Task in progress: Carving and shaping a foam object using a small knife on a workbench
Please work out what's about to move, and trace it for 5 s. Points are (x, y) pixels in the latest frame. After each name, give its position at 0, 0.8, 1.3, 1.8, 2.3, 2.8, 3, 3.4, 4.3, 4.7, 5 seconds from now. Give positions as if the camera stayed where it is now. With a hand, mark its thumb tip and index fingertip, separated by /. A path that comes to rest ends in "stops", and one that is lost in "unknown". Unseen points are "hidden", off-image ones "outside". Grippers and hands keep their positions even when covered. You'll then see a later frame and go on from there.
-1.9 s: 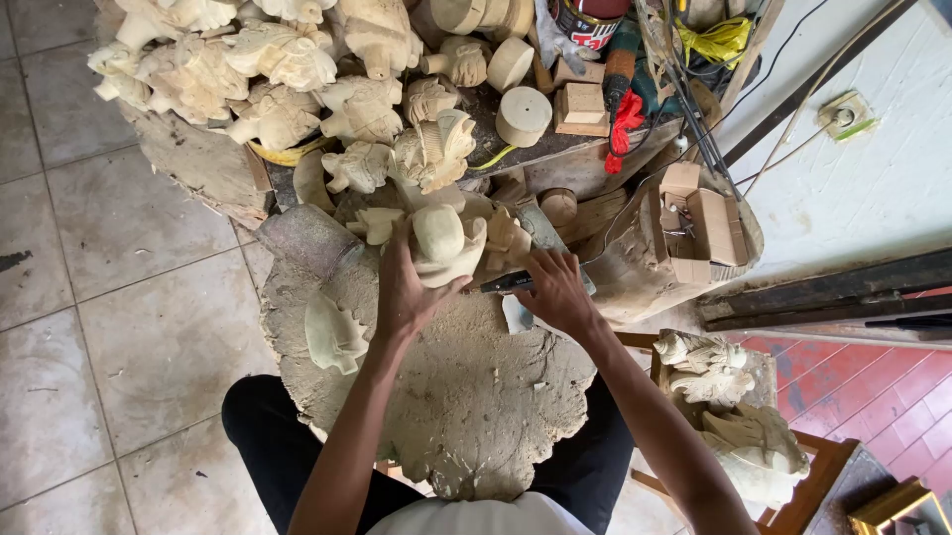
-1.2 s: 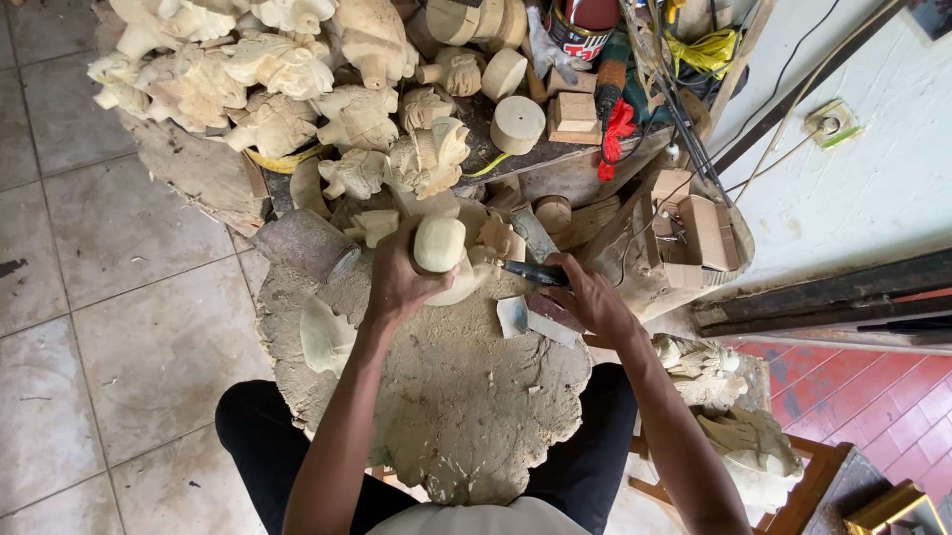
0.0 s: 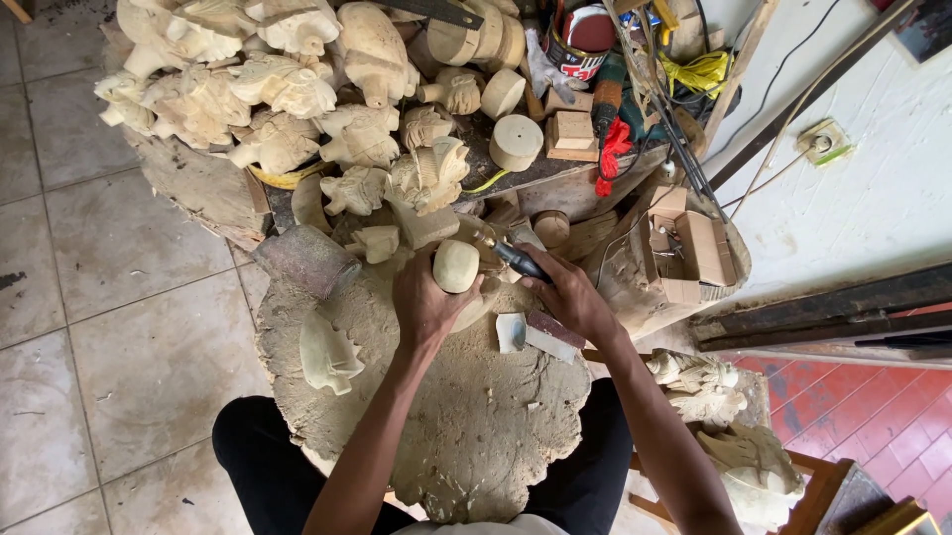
black corded rotary carving tool: (524, 263) (509, 278) (509, 284) (509, 287) (510, 287) (507, 296) (505, 290) (504, 294) (506, 295) (504, 287) (501, 284)
left hand: (480, 280)/(439, 246) (477, 277)/(453, 233) (474, 277)/(452, 233) (477, 278)/(455, 233) (477, 277)/(453, 232) (480, 277)/(452, 232) (477, 281)/(452, 231) (477, 300)/(451, 237) (491, 291)/(449, 225) stops
right hand: (522, 284)/(517, 241) (515, 290)/(498, 258) (511, 293)/(495, 268) (508, 299)/(499, 272) (513, 297)/(501, 273) (507, 304)/(498, 285) (507, 301)/(494, 278) (506, 300)/(495, 281) (506, 302)/(493, 286) (506, 293)/(499, 280) (504, 294)/(492, 275)

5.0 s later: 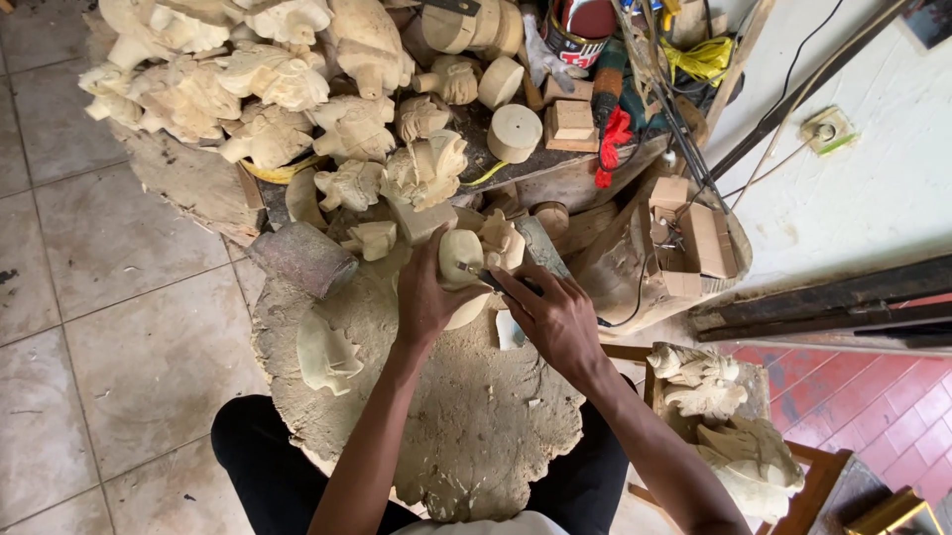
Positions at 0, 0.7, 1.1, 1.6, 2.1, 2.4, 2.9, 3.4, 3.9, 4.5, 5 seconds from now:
black corded rotary carving tool: (503, 285) (496, 289) (512, 268) (524, 255) (519, 278) (518, 278) (517, 281) (513, 290) (513, 290) (520, 272) (518, 267)
left hand: (497, 292)/(448, 221) (489, 284)/(447, 221) (490, 293)/(454, 236) (484, 286)/(468, 226) (488, 274)/(451, 228) (478, 278)/(457, 232) (487, 271)/(459, 227) (476, 273)/(457, 229) (479, 274)/(455, 229) (489, 274)/(458, 226) (488, 275)/(457, 227)
right hand: (505, 295)/(493, 276) (502, 298)/(482, 280) (518, 279)/(502, 260) (531, 270)/(513, 245) (519, 288)/(511, 265) (517, 286)/(511, 261) (512, 290)/(509, 262) (507, 294)/(502, 271) (508, 297)/(504, 272) (520, 282)/(513, 257) (520, 280)/(512, 254)

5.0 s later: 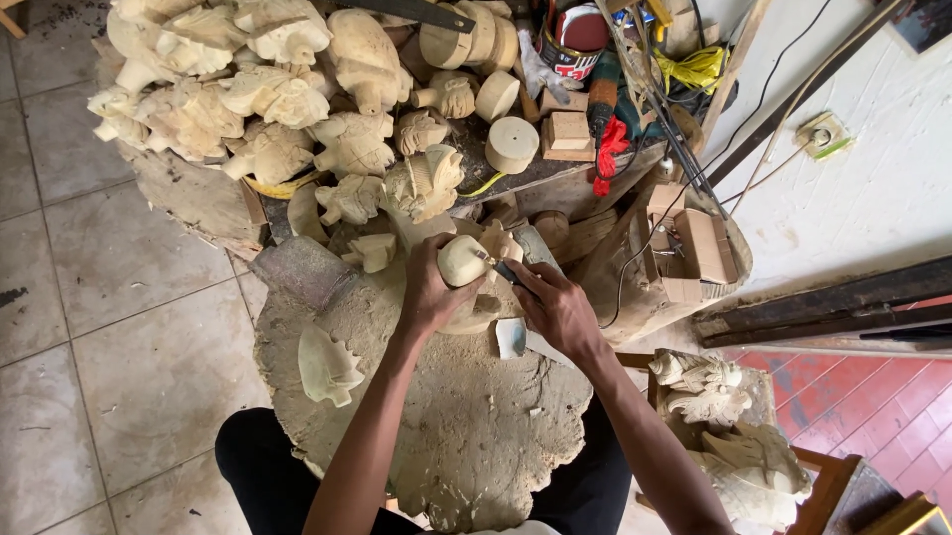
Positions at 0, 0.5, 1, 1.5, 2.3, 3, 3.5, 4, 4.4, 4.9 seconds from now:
black corded rotary carving tool: (513, 276) (515, 270) (506, 255) (499, 258) (507, 278) (503, 295) (502, 301) (498, 303) stops
left hand: (485, 285)/(454, 237) (487, 282)/(456, 236) (482, 286)/(455, 239) (484, 286)/(454, 239) (481, 286)/(454, 241) (486, 291)/(452, 226) (482, 312)/(457, 227) (489, 307)/(452, 235) (489, 301)/(450, 236) (496, 298)/(449, 235)
right hand: (516, 289)/(507, 264) (515, 282)/(501, 256) (508, 265)/(491, 246) (503, 266)/(486, 250) (510, 289)/(495, 269) (504, 306)/(490, 285) (499, 309)/(487, 289) (496, 311)/(482, 290) (493, 312)/(482, 293) (497, 316)/(489, 298)

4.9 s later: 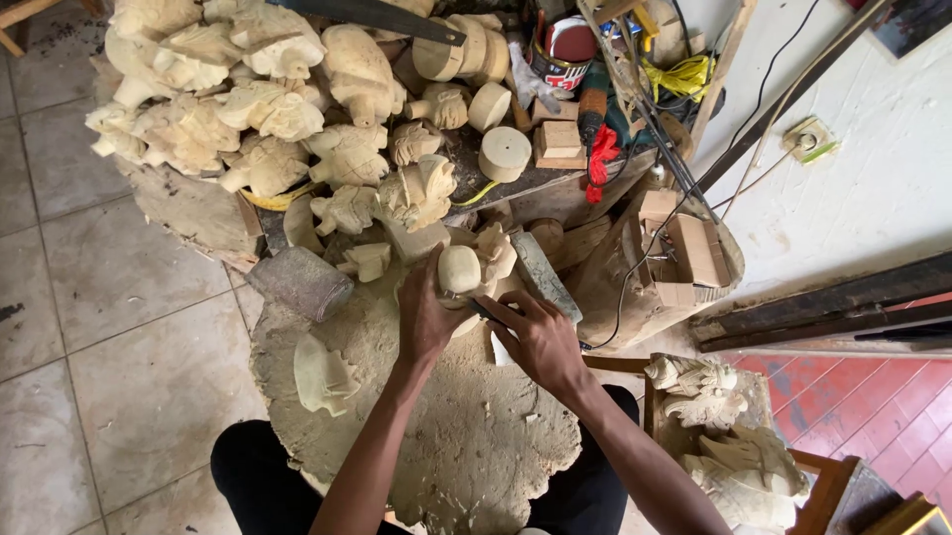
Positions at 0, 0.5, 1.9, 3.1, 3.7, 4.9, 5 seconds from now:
black corded rotary carving tool: (492, 315) (503, 299) (497, 260) (512, 266) (516, 259) (523, 288) (522, 287)
left hand: (488, 305)/(440, 243) (489, 308)/(438, 247) (491, 310)/(440, 247) (489, 311)/(440, 247) (492, 307)/(439, 244) (483, 308)/(467, 237) (483, 301)/(463, 241)
right hand: (489, 322)/(480, 304) (503, 314)/(496, 290) (503, 266)/(492, 254) (517, 278)/(502, 260) (518, 270)/(505, 249) (517, 297)/(507, 270) (517, 299)/(509, 272)

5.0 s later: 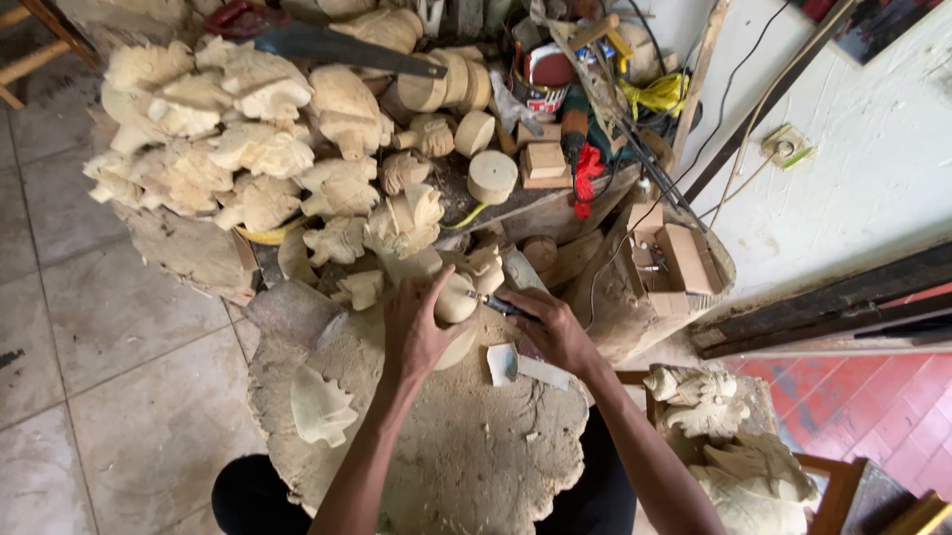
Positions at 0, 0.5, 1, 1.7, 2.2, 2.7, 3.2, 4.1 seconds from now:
black corded rotary carving tool: (510, 308) (502, 309) (494, 295) (499, 307) (504, 309) (505, 304) (501, 293) (494, 283)
left hand: (474, 323)/(450, 265) (473, 335)/(447, 263) (471, 312)/(443, 266) (482, 300)/(444, 269) (469, 317)/(441, 271) (475, 303)/(437, 274) (473, 305)/(436, 276) (470, 309)/(435, 276)
right hand: (506, 319)/(496, 293) (501, 322)/(494, 301) (498, 307)/(486, 285) (499, 319)/(493, 292) (504, 317)/(501, 297) (506, 312)/(500, 294) (505, 307)/(497, 290) (499, 297)/(489, 275)

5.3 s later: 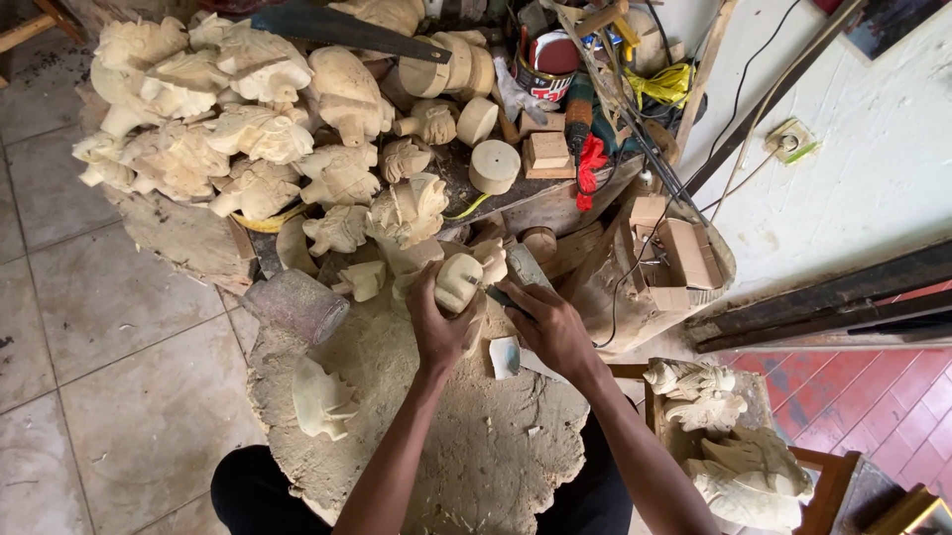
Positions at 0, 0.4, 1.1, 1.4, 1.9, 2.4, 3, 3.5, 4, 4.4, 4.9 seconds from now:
pale carved figure with rounded end: (458, 291) (456, 292) (458, 292) (455, 293) (455, 325) (466, 322) (452, 305) (466, 313) stops
black corded rotary carving tool: (506, 300) (509, 295) (504, 308) (513, 299) (532, 302) (521, 314) (499, 321) (502, 298) (499, 307) (494, 314) (482, 303)
left hand: (478, 298)/(440, 268) (478, 297)/(437, 268) (479, 296)/(439, 268) (475, 298)/(438, 269) (461, 318)/(421, 282) (435, 275)/(442, 274) (469, 328)/(420, 256) (482, 362)/(442, 265) (485, 359)/(441, 271) (482, 365)/(442, 268) (473, 366)/(431, 279)
right hand: (507, 313)/(500, 287) (508, 310)/(502, 286) (502, 316)/(497, 291) (511, 310)/(505, 285) (529, 309)/(523, 286) (511, 318)/(505, 296) (497, 331)/(488, 310) (503, 305)/(494, 289) (505, 314)/(496, 302) (497, 318)/(488, 308) (489, 308)/(475, 298)

